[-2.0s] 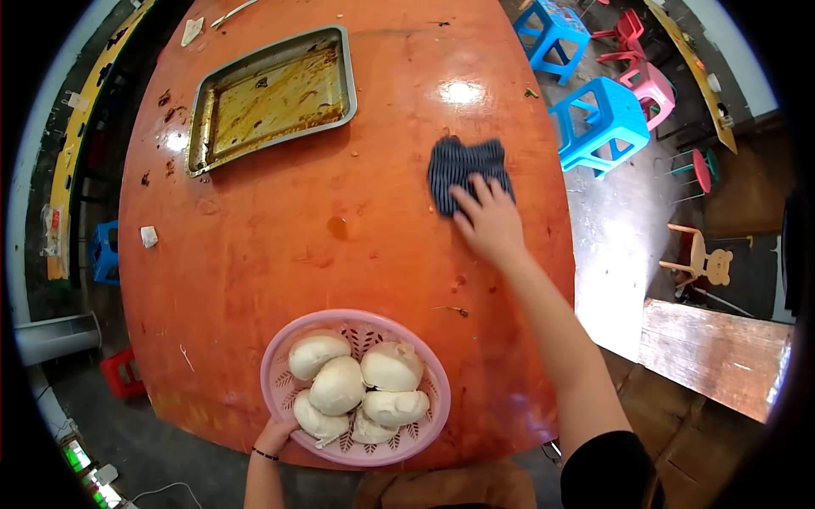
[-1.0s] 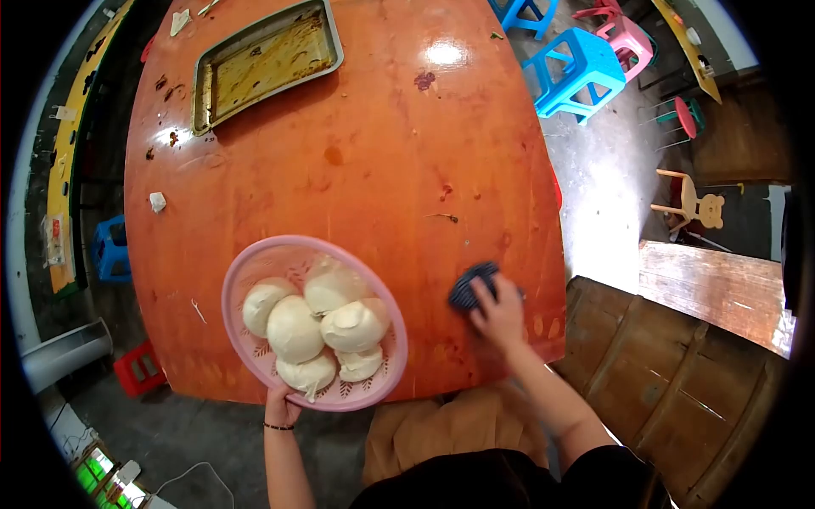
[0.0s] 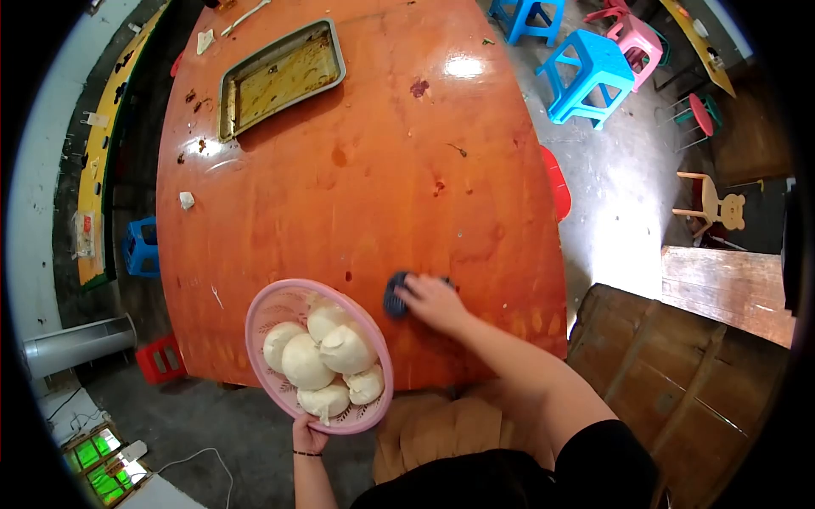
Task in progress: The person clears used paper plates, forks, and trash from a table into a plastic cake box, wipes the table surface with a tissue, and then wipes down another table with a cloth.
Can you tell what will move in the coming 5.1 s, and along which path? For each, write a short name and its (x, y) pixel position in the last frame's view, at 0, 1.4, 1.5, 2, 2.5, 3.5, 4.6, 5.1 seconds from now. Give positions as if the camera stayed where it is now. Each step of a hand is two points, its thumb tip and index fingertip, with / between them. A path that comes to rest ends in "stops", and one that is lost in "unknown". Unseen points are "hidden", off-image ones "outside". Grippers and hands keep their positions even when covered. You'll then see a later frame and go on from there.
pink basket of steamed buns: (318, 356) (402, 268) stops
dark blue striped cloth: (407, 293) (520, 332) (503, 347) (344, 373) (247, 320) (213, 370) (180, 266) (180, 267)
left hand: (315, 415)/(319, 394) (379, 333)/(386, 317) (351, 346)/(357, 331) (201, 381)/(214, 376) (173, 378)/(181, 373) (132, 335)/(140, 335) (104, 251)/(111, 251) (99, 229)/(106, 228)
right hand: (416, 301)/(404, 289) (526, 336)/(526, 316) (508, 350)/(511, 329) (342, 371)/(348, 354) (245, 313)/(248, 301) (212, 370)/(220, 365) (178, 260)/(186, 256) (179, 260)/(186, 255)

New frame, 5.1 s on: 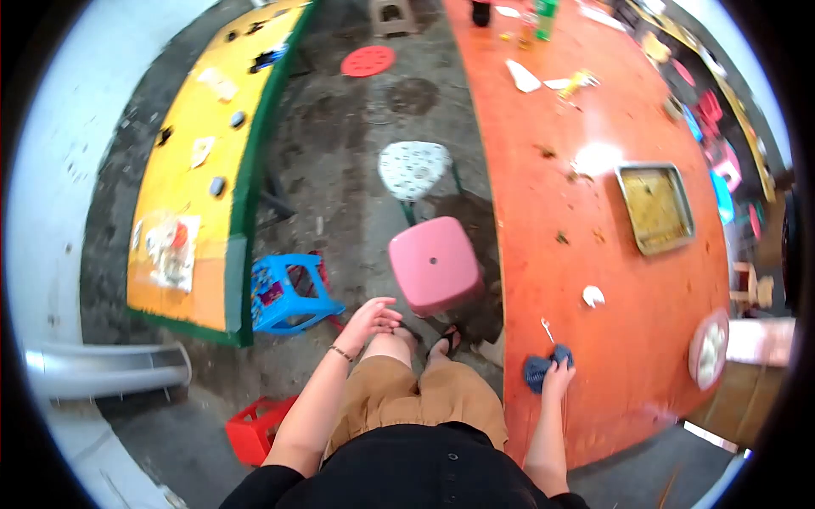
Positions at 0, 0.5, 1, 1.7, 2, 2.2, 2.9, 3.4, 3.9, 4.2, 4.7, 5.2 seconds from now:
dark blue striped cloth: (545, 369) (548, 363) (549, 361) (549, 360) (553, 352) (511, 277) (239, 152) (237, 148) (179, 189) (156, 215) (160, 223) (160, 223)
clear plastic cup: hidden hidden hidden hidden hidden hidden (163, 226) (163, 226) (156, 230) (152, 233) (145, 237) (145, 233)
left hand: (382, 303)/(394, 301) (324, 320)/(338, 318) (393, 272)/(404, 271) (334, 282)/(349, 281) (308, 266)/(322, 266) (264, 263)/(277, 261) (150, 231)/(149, 232) (141, 231)/(139, 233) (159, 225)/(160, 227) (169, 226)/(168, 230) (142, 242)/(145, 251) (158, 226)/(159, 226)
right hand: (555, 362)/(566, 356) (558, 357)/(568, 352) (559, 356)/(568, 351) (562, 358)/(569, 349) (570, 348)/(575, 333) (531, 264)/(535, 248) (238, 138)/(240, 138) (235, 135)/(238, 136) (177, 177)/(180, 177) (155, 205)/(154, 203) (159, 216)/(159, 215) (159, 216)/(159, 214)

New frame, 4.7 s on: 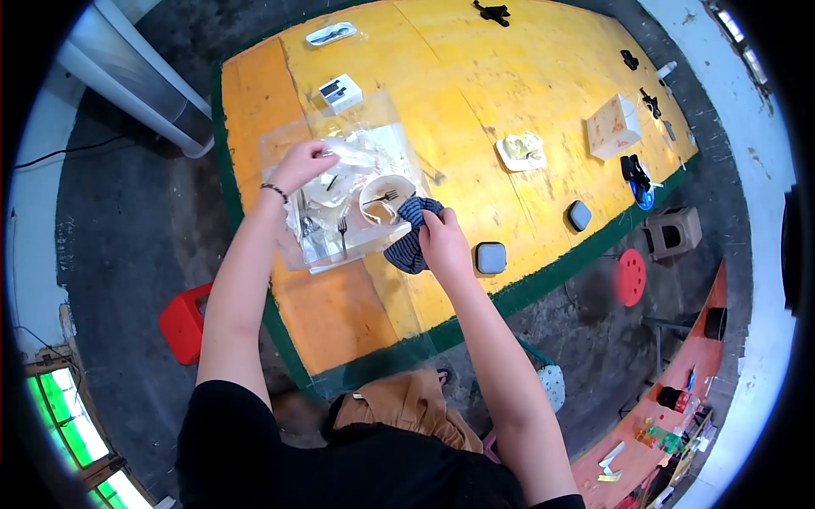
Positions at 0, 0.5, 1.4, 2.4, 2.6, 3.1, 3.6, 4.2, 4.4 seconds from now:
dark blue striped cloth: (411, 237) (411, 236) (411, 235) (542, 443) (517, 483) outside stops
paper bowl with black forks: (387, 201) (389, 203) (357, 137) (512, 419) (505, 465) outside outside outside outside
left hand: (340, 161)/(325, 166) (390, 180)/(390, 178) (323, 139)/(321, 139) (536, 420)/(538, 414) (542, 482)/(543, 477) outside outside outside outside
right hand: (424, 226)/(424, 215) (424, 227)/(425, 214) (425, 226)/(427, 212) (557, 446)/(546, 418) (523, 492)/(522, 463) outside outside outside outside

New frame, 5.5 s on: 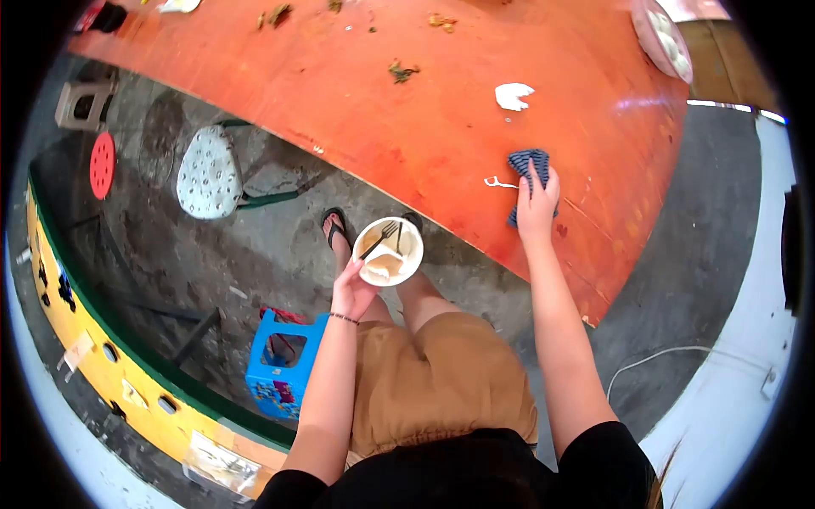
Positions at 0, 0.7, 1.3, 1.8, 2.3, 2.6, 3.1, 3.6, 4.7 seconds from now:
dark blue striped cloth: (528, 178) (391, 212) (499, 93) (376, 180) (395, 123) (518, 34) (486, 14) (395, 57) (321, 185)
paper bowl with black forks: (388, 251) (370, 221) (366, 217) (350, 218) (335, 218) (330, 209) (332, 204) (331, 202) (324, 202)
crumpled white tissue: (513, 97) (513, 97) (484, 101) (354, 205) (333, 213) (328, 205) (330, 200) (328, 197) hidden
orange food crumbs: (442, 22) (442, 22) (442, 22) (442, 22) (442, 22) (442, 22) (442, 22) (390, 75) hidden
left hand: (357, 261)/(371, 246) (343, 233)/(353, 212) (332, 226)/(347, 209) (321, 225)/(336, 207) (302, 230)/(320, 213) (296, 219)/(317, 204) (297, 211)/(318, 199) stops
right hand: (525, 181)/(532, 163) (398, 217)/(392, 194) (498, 95)/(495, 78) (372, 200)/(363, 166) (412, 136)/(395, 107) (526, 27)/(526, 15) (488, 7)/outside (404, 50)/(393, 38) (334, 186)/(318, 172)

